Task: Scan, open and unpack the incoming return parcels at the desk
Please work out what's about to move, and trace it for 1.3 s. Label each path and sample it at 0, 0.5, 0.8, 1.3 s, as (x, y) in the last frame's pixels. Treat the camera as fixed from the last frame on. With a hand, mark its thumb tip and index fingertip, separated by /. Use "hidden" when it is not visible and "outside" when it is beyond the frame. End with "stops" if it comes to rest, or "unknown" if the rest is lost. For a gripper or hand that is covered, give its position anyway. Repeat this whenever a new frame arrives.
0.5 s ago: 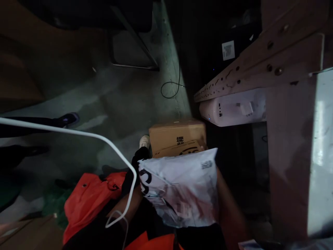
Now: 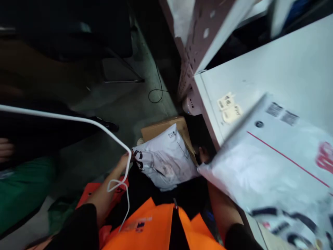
right hand: (199, 146)/(200, 146) (217, 216)/(215, 208) outside outside/(281, 239)

